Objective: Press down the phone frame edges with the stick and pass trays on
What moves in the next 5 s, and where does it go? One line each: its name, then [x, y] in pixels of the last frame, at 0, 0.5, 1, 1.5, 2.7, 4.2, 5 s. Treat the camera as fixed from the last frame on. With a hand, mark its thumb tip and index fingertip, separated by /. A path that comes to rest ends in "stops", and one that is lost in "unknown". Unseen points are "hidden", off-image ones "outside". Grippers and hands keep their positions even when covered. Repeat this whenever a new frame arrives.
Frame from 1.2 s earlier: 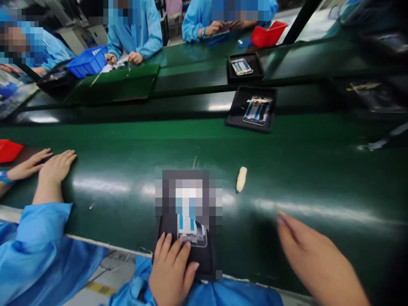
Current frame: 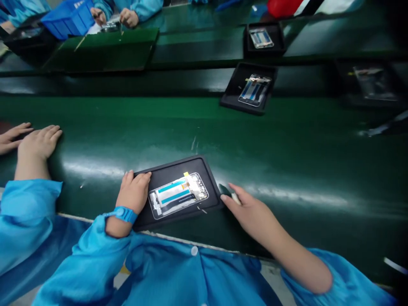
cream pressing stick: [235, 197] [205, 208] [216, 199] [213, 196] [204, 198] [194, 181] [198, 178]
left hand: [146, 182]/[149, 174] [184, 206]/[187, 199] [193, 207]/[195, 208] [194, 204]/[194, 203] [193, 205]/[195, 203] [186, 188]/[187, 184] [186, 191]/[187, 184]
right hand: [225, 196]/[226, 186] [203, 206]/[194, 205] [201, 191]/[202, 180] [219, 191]/[219, 181] [196, 197]/[193, 199] [200, 171]/[200, 165] [192, 175]/[190, 170]

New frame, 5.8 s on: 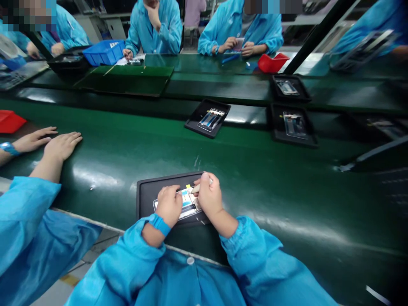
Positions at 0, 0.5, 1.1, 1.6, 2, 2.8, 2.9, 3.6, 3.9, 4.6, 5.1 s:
cream pressing stick: [196, 189] [227, 185] [214, 155] hidden hidden hidden hidden [217, 212] [225, 212] [216, 209] [215, 207]
black tray with phone frame: [174, 201] [175, 189] [37, 162] stops
black tray with phone frame: [208, 118] [208, 118] [208, 118] [194, 103] [193, 187] [186, 195] stops
left hand: [178, 195]/[179, 189] [145, 218]/[142, 218] [158, 192]/[156, 184] [158, 187]/[155, 182] [159, 198]/[157, 190] [188, 215]/[188, 208] [193, 213]/[193, 212] [194, 212]/[196, 214] [198, 213]/[200, 214] stops
right hand: [204, 172]/[201, 174] [233, 169]/[233, 173] [208, 150]/[207, 152] [200, 133]/[201, 135] [158, 228]/[163, 224] [211, 216]/[204, 207] [211, 215]/[205, 207] [207, 211]/[203, 209] [215, 197]/[213, 193] [222, 203]/[215, 197] [225, 202]/[216, 200]

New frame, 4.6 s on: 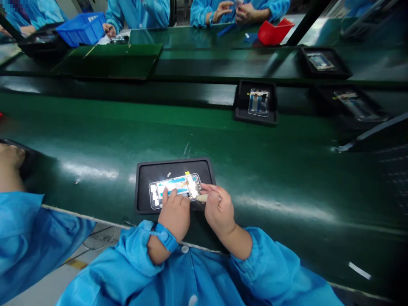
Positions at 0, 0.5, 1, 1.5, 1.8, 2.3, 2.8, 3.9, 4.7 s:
cream pressing stick: [203, 198] [202, 197] [203, 198] [199, 195] [202, 193] [203, 190] [195, 183] [192, 177] [194, 178]
left hand: [185, 203]/[188, 201] [186, 203]/[189, 201] [187, 204]/[190, 202] [187, 204]/[191, 201] [187, 202]/[189, 204] [184, 186]/[186, 185] [184, 186]/[186, 183] [183, 188]/[186, 184] [184, 184]/[184, 182]
right hand: [210, 192]/[203, 186] [212, 191]/[203, 189] [213, 193]/[205, 190] [199, 193]/[193, 194] [212, 181]/[206, 181] [213, 177]/[210, 174] [202, 170]/[200, 167] [188, 174]/[185, 172] [206, 162]/[200, 167]

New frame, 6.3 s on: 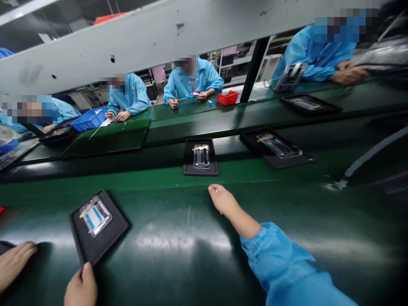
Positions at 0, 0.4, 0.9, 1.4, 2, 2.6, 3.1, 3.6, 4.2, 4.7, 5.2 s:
cream pressing stick: hidden hidden hidden hidden hidden outside [233, 292] [227, 288] [223, 292] [229, 279] [225, 288]
black tray with phone frame: [99, 226] [8, 287] stops
black tray with phone frame: [201, 157] [198, 157] [210, 254] [189, 278] [185, 277] stops
left hand: [97, 261]/[101, 267] [114, 251]/[111, 258] [171, 285]/[169, 268] [151, 290]/[152, 273] [203, 291]/[203, 291] [210, 298]/[212, 298] [210, 291]/[212, 290] stops
right hand: [210, 186]/[209, 186] [208, 176]/[213, 176] outside outside/[228, 300] [220, 301]/[214, 294] [216, 283]/[214, 271] [238, 273]/[233, 258] [234, 278]/[231, 264] [212, 287]/[210, 287] [239, 258]/[233, 250] [231, 277]/[227, 266]

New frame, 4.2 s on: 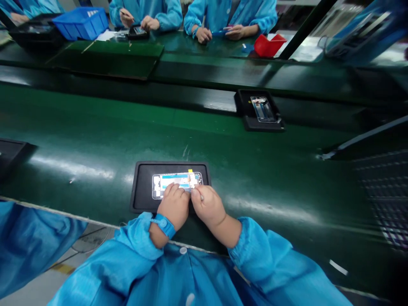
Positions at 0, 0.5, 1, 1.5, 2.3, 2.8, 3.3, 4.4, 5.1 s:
cream pressing stick: [200, 195] [207, 191] [202, 195] [203, 195] [204, 193] [208, 189] [205, 187] [196, 178] [190, 176]
left hand: [185, 198]/[189, 198] [188, 196]/[188, 197] [187, 197]/[189, 198] [188, 197]/[189, 199] [187, 198]/[190, 198] [188, 196]/[188, 198] [185, 181]/[187, 179] [185, 182]/[186, 179] [181, 186]/[185, 178]
right hand: [193, 190]/[190, 193] [221, 177]/[215, 176] [209, 188]/[208, 184] [211, 189]/[210, 184] [201, 188]/[196, 189] [223, 174]/[214, 176] [219, 173]/[212, 175] [203, 167]/[201, 165] [186, 171]/[182, 172]

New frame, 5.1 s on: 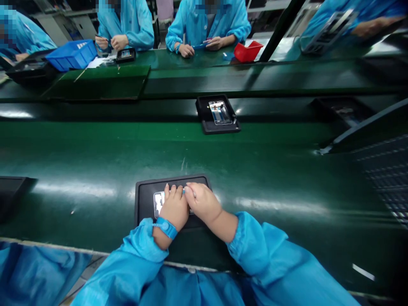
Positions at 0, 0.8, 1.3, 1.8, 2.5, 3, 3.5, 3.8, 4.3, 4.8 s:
cream pressing stick: [191, 191] [196, 188] [200, 191] [226, 183] [221, 142] hidden hidden hidden hidden [212, 295]
black tray with phone frame: [173, 202] [173, 202] [177, 204] [147, 186] [82, 166] [82, 166] [82, 166] [82, 166] [82, 166] hidden
black tray with phone frame: [217, 114] [217, 114] [217, 114] [217, 114] [217, 114] [199, 114] [188, 161] [177, 213] [178, 214] [181, 211]
left hand: [185, 200]/[187, 191] [182, 188]/[184, 184] [149, 188]/[146, 180] [104, 187]/[110, 188] [142, 189]/[135, 185] [140, 188]/[133, 185] [139, 185]/[134, 183] [145, 201]/[144, 197] [149, 206]/[147, 198] [150, 205]/[146, 198]
right hand: [186, 187]/[182, 187] [203, 173]/[200, 174] [210, 174]/[206, 175] [233, 166]/[229, 173] [214, 138]/[214, 142] [207, 132]/[213, 131] unknown

